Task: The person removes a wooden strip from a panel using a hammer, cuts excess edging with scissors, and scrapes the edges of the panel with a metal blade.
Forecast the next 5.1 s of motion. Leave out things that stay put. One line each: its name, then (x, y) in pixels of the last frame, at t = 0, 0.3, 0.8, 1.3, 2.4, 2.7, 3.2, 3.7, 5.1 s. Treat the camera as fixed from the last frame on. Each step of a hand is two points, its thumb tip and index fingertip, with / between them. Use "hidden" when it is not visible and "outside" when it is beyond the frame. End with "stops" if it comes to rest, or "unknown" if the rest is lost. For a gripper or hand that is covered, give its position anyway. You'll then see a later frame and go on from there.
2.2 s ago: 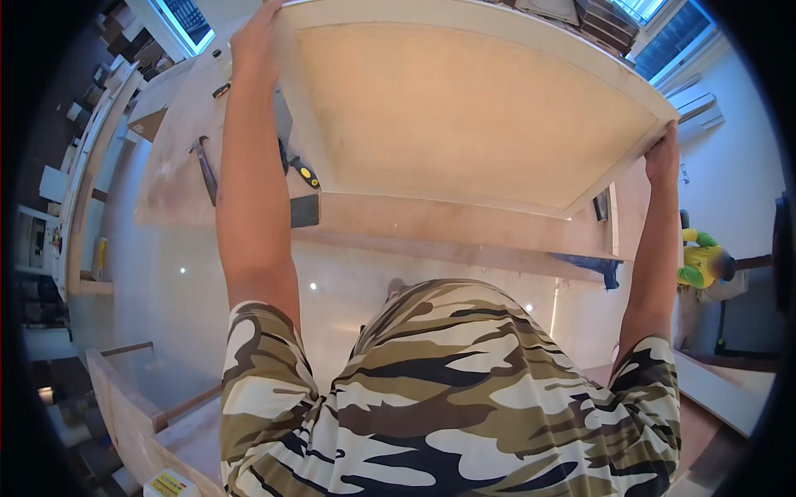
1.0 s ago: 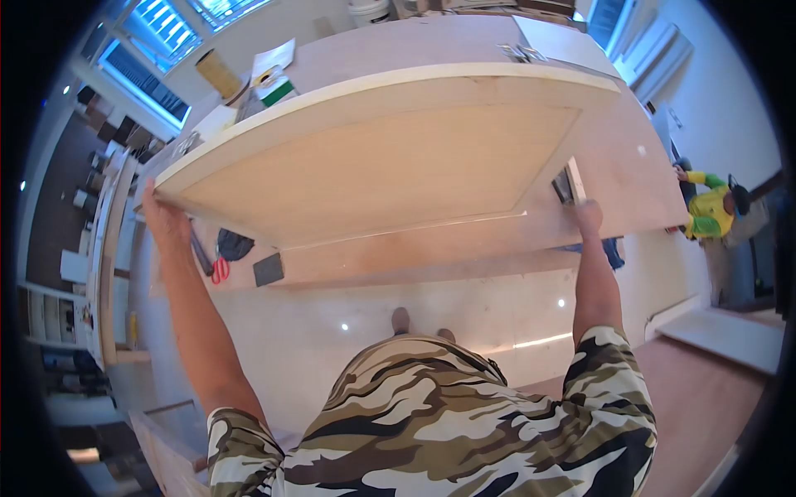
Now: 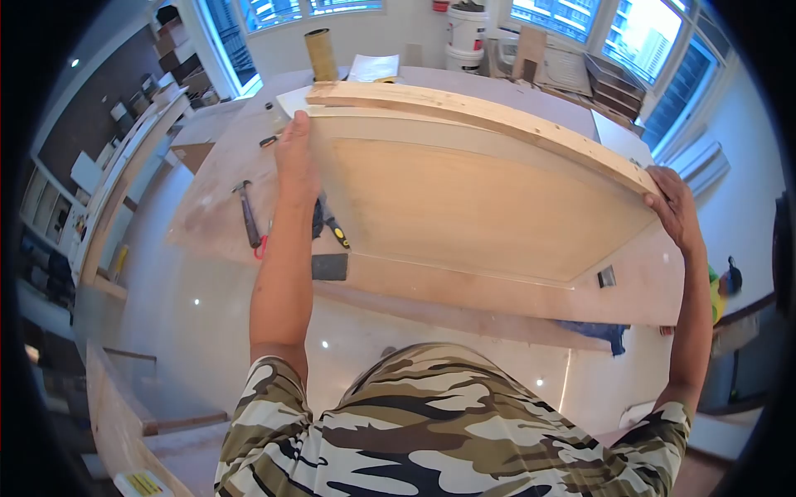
wooden cabinet door panel: (466, 199) (460, 201) (454, 195) (407, 182) (439, 198) (448, 210) (469, 212) (467, 209) (489, 221)
long wooden strip: (510, 121) (498, 118) (489, 112) (389, 99) (468, 112) (505, 126) (532, 134) (528, 128) (564, 150)
claw hammer: (249, 215) (249, 215) (249, 215) (244, 205) (191, 214) (161, 136) (212, 94) (155, 109) (260, 113)
left hand: (296, 111)/(318, 105) (292, 100)/(321, 94) (302, 98)/(312, 96) (262, 201)/(253, 209) (203, 207)/(206, 209) (176, 136)/(174, 142) (213, 126)/(199, 122) (183, 114)/(175, 110) (237, 139)/(230, 132)
right hand: (646, 196)/(651, 172) (642, 195)/(646, 171) (529, 151)/(536, 104) (470, 129)/(500, 106) (474, 151)/(506, 111) (472, 156)/(510, 120) (472, 160)/(510, 127) (472, 160)/(512, 127) (548, 174)/(574, 149)

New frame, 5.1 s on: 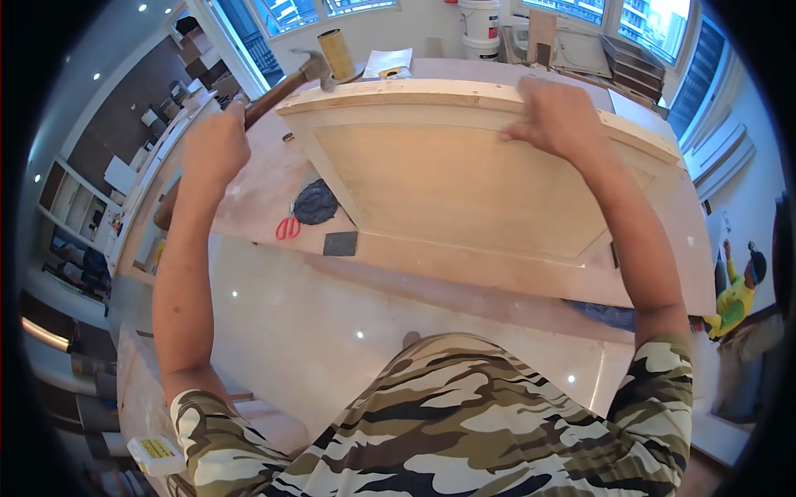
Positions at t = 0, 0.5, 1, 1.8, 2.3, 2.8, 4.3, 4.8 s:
wooden cabinet door panel: (454, 180) (472, 183) (462, 172) (536, 175) (549, 179) (559, 178) (617, 188) (614, 190)
long wooden strip: (498, 96) (520, 101) (524, 102) (594, 117) (616, 129) (637, 134) (654, 151) (652, 152)
claw hammer: (259, 108) (316, 78) (372, 67) (409, 27) outside outside (568, 79) (571, 37)
left hand: (235, 128)/(230, 124) (301, 96)/(295, 86) (342, 69)/(339, 56) (451, 49)/(434, 34) outside outside (603, 120)/(579, 104) (625, 56)/(605, 45)
right hand: (510, 130)/(534, 103) (531, 134)/(559, 107) (540, 131)/(570, 108) (622, 156)/(642, 134) (645, 164)/(667, 149) (662, 174)/(678, 156) (687, 166)/(686, 163) (690, 167)/(689, 167)

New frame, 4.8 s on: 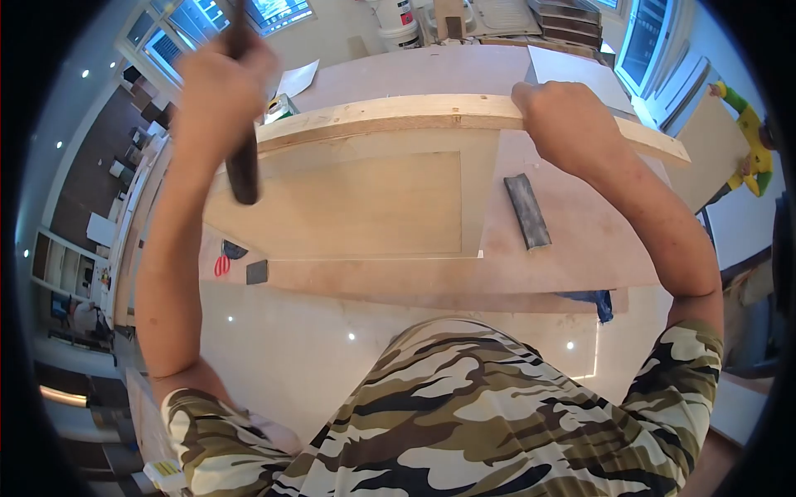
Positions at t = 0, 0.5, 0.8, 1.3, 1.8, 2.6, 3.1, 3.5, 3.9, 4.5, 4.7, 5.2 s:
wooden cabinet door panel: (354, 203) (354, 203) (349, 203) (317, 205) (313, 186) (365, 201) (284, 216) (265, 220) (259, 230) (245, 227) (276, 250) (326, 337)
long wooden strip: (485, 111) (490, 115) (431, 81) (593, 176) (300, 208) stops
claw hammer: (239, 75) (339, 107) (212, 137) (264, 129) (203, 260) stops
red-handled scissors: (223, 262) (223, 262) (223, 262) (223, 262) (227, 262) (234, 261) (239, 265) (235, 290) (240, 320) (222, 247) (225, 254) (225, 254)
left hand: (276, 53)/(261, 58) (297, 128)/(296, 111) (252, 141)/(227, 115) (276, 150)/(261, 150) (200, 237)/(203, 234) (214, 253)/(213, 255) (229, 262)/(231, 263) (211, 295)/(216, 286) (218, 326)/(221, 319) (216, 243)/(223, 245) (220, 246)/(239, 252) (246, 292)/(255, 295)
right hand: (542, 111)/(543, 111) (546, 115)/(545, 112) (537, 129)/(540, 122) (592, 196)/(603, 191) (416, 75)/(426, 42) (353, 104)/(408, 83) (249, 207)/(261, 172) (251, 212)/(261, 171) (247, 216)/(256, 171) (203, 205)/(233, 169) (341, 254)/(422, 211) (462, 430)/(467, 397)

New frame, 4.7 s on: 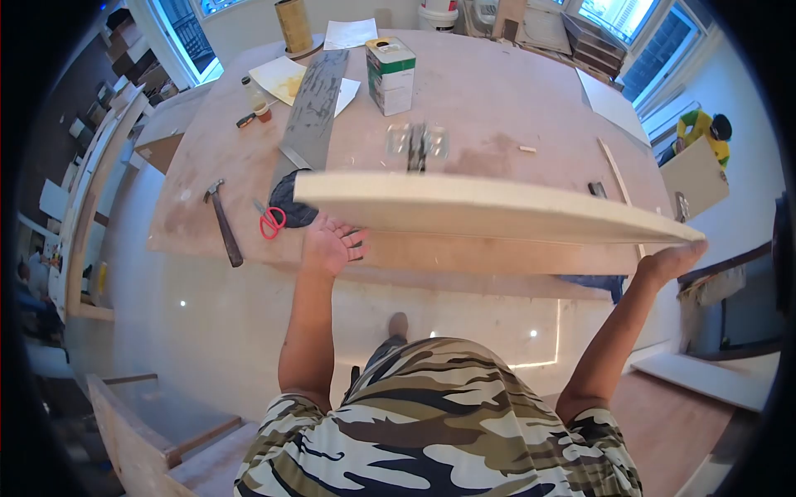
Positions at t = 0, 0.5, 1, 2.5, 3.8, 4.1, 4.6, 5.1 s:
wooden cabinet door panel: (485, 217) (502, 327) (496, 328) (494, 145) (465, 141) (459, 143) (459, 136) (466, 184)
red-handled scissors: (270, 220) (270, 220) (270, 220) (270, 220) (270, 220) (270, 215) (269, 227) (301, 302)
left hand: (324, 203)/(353, 216) (354, 274)/(361, 278) (359, 271)/(364, 278) (307, 110)/(315, 112) (289, 192)/(285, 196) (268, 218)/(263, 223) (273, 224)/(268, 226) (311, 309)/(307, 294)
right hand: (704, 238)/(702, 222) (655, 355)/(645, 337) (611, 371)/(599, 356) (570, 242)/(549, 217) (528, 126)/(552, 94) (534, 143)/(550, 117) (516, 125)/(524, 94) (519, 171)/(532, 134)

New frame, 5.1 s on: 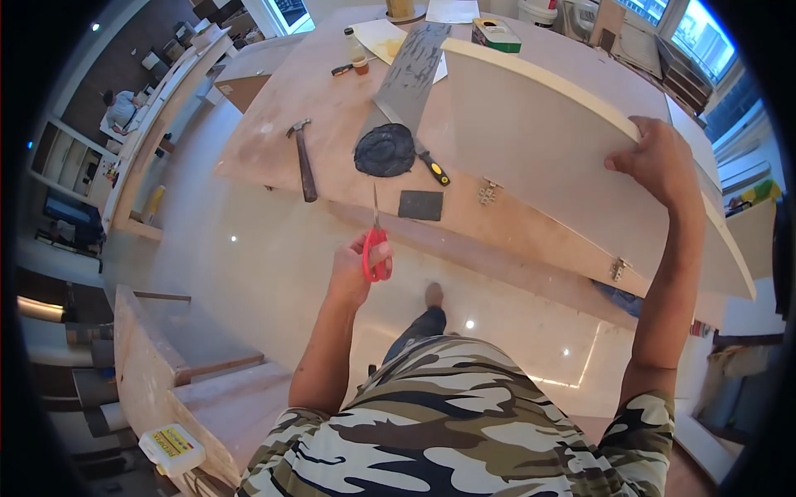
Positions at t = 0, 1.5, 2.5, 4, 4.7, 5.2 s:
wooden cabinet door panel: (566, 162) (529, 252) (521, 287) (512, 285) stops
red-handled scissors: (376, 242) (412, 262) (399, 307) (390, 323) (390, 321) (382, 296)
left hand: (388, 248)/(385, 234) (392, 312)/(375, 245) (378, 353)/(367, 290) (368, 359)/(365, 312) (367, 362)/(367, 310) (364, 337)/(361, 295)
right hand: (616, 161)/(630, 131) (595, 297)/(611, 285) (576, 342)/(588, 324) (573, 354)/(583, 335) stops

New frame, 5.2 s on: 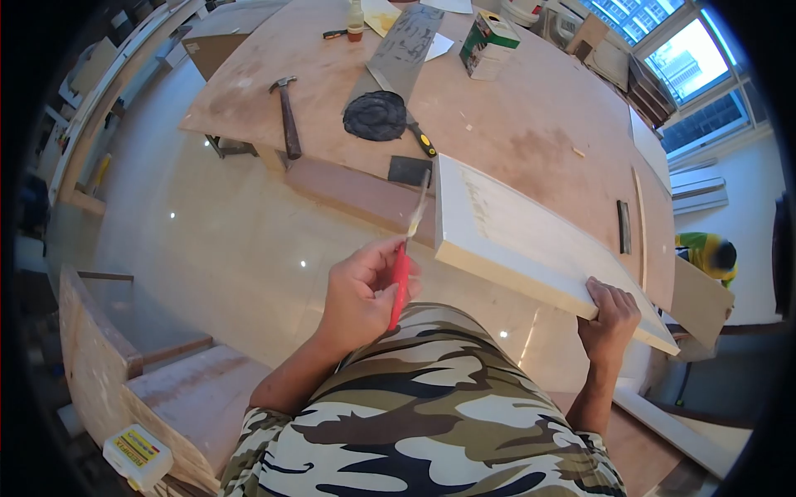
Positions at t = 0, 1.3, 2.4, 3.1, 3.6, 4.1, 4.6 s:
wooden cabinet door panel: (529, 239) (579, 171) (601, 119) (627, 110) (645, 131) stops
red-handled scissors: (405, 248) (398, 180) (424, 110) (430, 141) hidden hidden hidden
left hand: (410, 285)/(407, 240) (413, 177)/(406, 171) (432, 95)/(430, 97) (438, 120)/(437, 120) (426, 130)/(426, 133) (433, 110)/(428, 115) (453, 95)/(445, 94)
right hand: (583, 301)/(594, 283) (611, 161)/(634, 153) (618, 98)/(631, 118) (613, 79)/(628, 101) (610, 71)/(620, 86) (610, 68)/(621, 86) (611, 76)/(624, 92)

